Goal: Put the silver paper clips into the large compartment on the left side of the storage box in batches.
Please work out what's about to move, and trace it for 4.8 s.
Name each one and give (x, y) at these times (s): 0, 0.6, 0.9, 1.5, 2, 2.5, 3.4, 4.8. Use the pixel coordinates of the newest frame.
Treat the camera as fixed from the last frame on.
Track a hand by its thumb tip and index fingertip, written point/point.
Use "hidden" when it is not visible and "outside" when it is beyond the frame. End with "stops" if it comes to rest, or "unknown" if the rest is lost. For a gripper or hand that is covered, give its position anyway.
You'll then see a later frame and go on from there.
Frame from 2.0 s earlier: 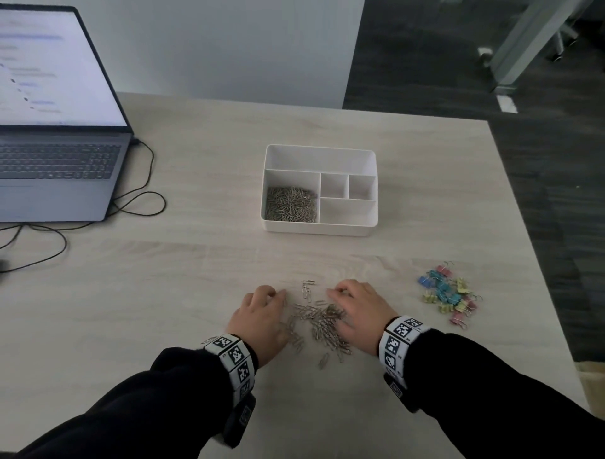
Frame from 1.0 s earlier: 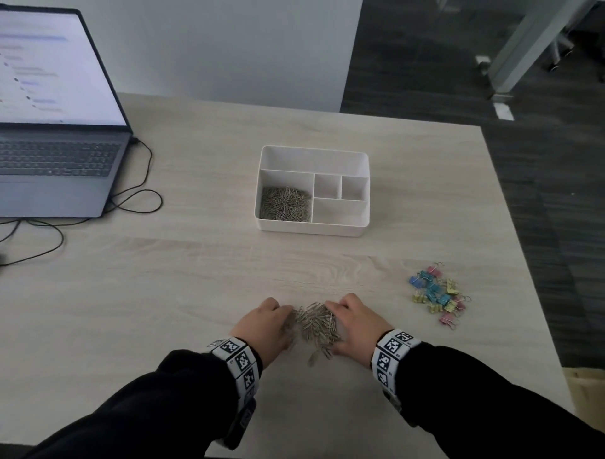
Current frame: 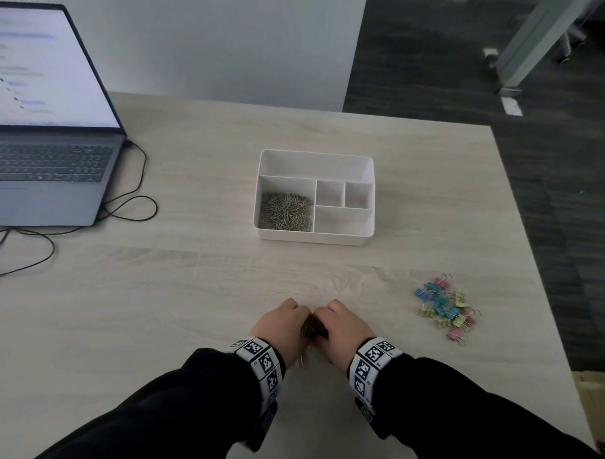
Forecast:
bunch of silver paper clips: (313, 327) (299, 280) (287, 209) (286, 216) hidden hidden hidden hidden
bunch of silver paper clips: hidden (307, 336) (307, 336) (307, 336) (307, 336) (311, 342) (312, 342) (291, 209)
left hand: (308, 329)/(306, 321) (296, 284)/(295, 285) (288, 214)/(288, 214) (278, 215)/(285, 209) (279, 303)/(291, 288) (295, 360)/(299, 322) (303, 354)/(305, 323) (286, 209)/(288, 208)
right hand: (313, 334)/(315, 324) (305, 288)/(300, 285) (291, 219)/(288, 214) (295, 222)/(289, 219) (323, 308)/(318, 292) (325, 364)/(318, 321) (308, 360)/(313, 324) (292, 213)/(288, 211)

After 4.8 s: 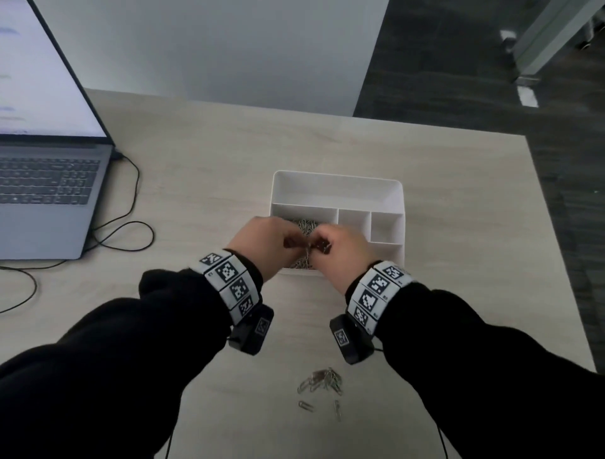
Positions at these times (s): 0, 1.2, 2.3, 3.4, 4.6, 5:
small bunch of silver paper clips: (322, 382) (323, 390) (329, 379) (308, 239) hidden hidden
few silver paper clips: hidden hidden hidden (305, 381) (311, 389) (317, 389)
few silver paper clips: hidden hidden hidden (338, 367) (337, 385) (341, 396)
left hand: (306, 250)/(307, 247) (310, 408)/(311, 366) (324, 375)/(321, 371) (296, 236)/(296, 228) (305, 382)/(302, 369) (314, 379)/(312, 373)
right hand: (312, 254)/(308, 250) (330, 420)/(330, 359) (328, 377)/(328, 367) (315, 242)/(320, 247) (338, 375)/(338, 373) (342, 387)/(342, 384)

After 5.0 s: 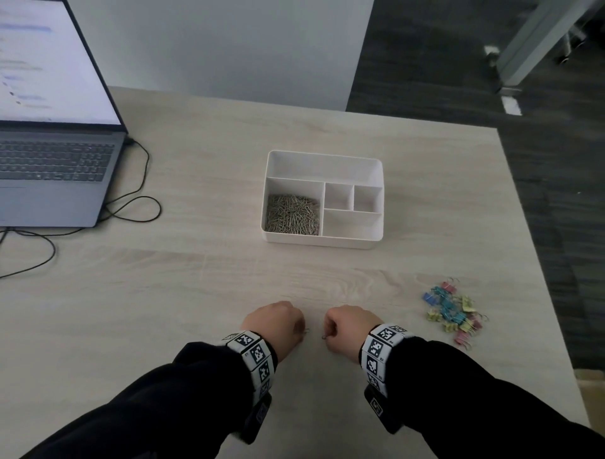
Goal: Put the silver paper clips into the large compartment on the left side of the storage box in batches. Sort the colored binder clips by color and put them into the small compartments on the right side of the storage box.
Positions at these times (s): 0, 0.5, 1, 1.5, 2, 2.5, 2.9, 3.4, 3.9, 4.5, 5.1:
few silver paper clips: (325, 337) (321, 282) (313, 209) hidden hidden hidden hidden hidden hidden hidden hidden
bunch of colored binder clips: (452, 311) (452, 311) (452, 311) (452, 311) (452, 311) (452, 307) (446, 313) (452, 304) (391, 233) (352, 226) (349, 231)
left hand: (303, 329)/(301, 327) (302, 331)/(298, 325) (291, 230)/(293, 227) (307, 198)/(312, 195) (371, 295)/(374, 282) (433, 328)/(453, 266) (440, 326)/(448, 297) (392, 297)/(394, 294) (358, 227)/(355, 225) (351, 222)/(351, 215) (403, 305)/(398, 269)
right hand: (328, 338)/(328, 335) (324, 290)/(323, 286) (316, 210)/(312, 207) (395, 258)/(392, 257) (473, 303)/(484, 293) (454, 325)/(463, 297) (456, 322)/(453, 304) (447, 309)/(449, 298) (384, 237)/(387, 227) (358, 230)/(358, 221) (473, 299)/(470, 300)

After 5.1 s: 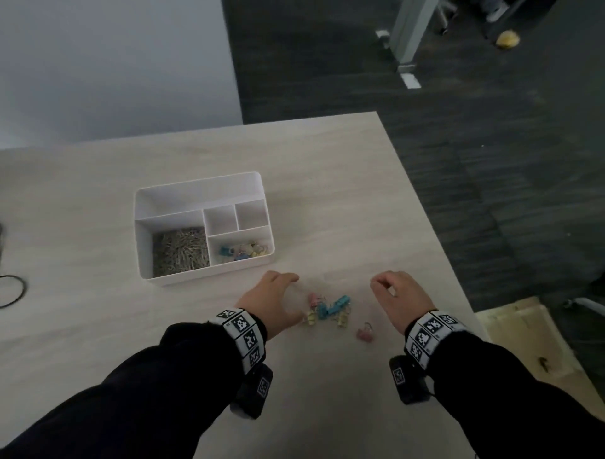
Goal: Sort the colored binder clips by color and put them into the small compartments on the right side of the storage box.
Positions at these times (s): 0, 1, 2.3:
small bunch of colored binder clips: (329, 310) (305, 304) (240, 248)
left hand: (304, 312)/(298, 276) (286, 313)/(283, 307) (218, 282)/(223, 278)
right hand: (371, 284)/(371, 286) (319, 310)/(316, 299) (273, 343)/(272, 327)

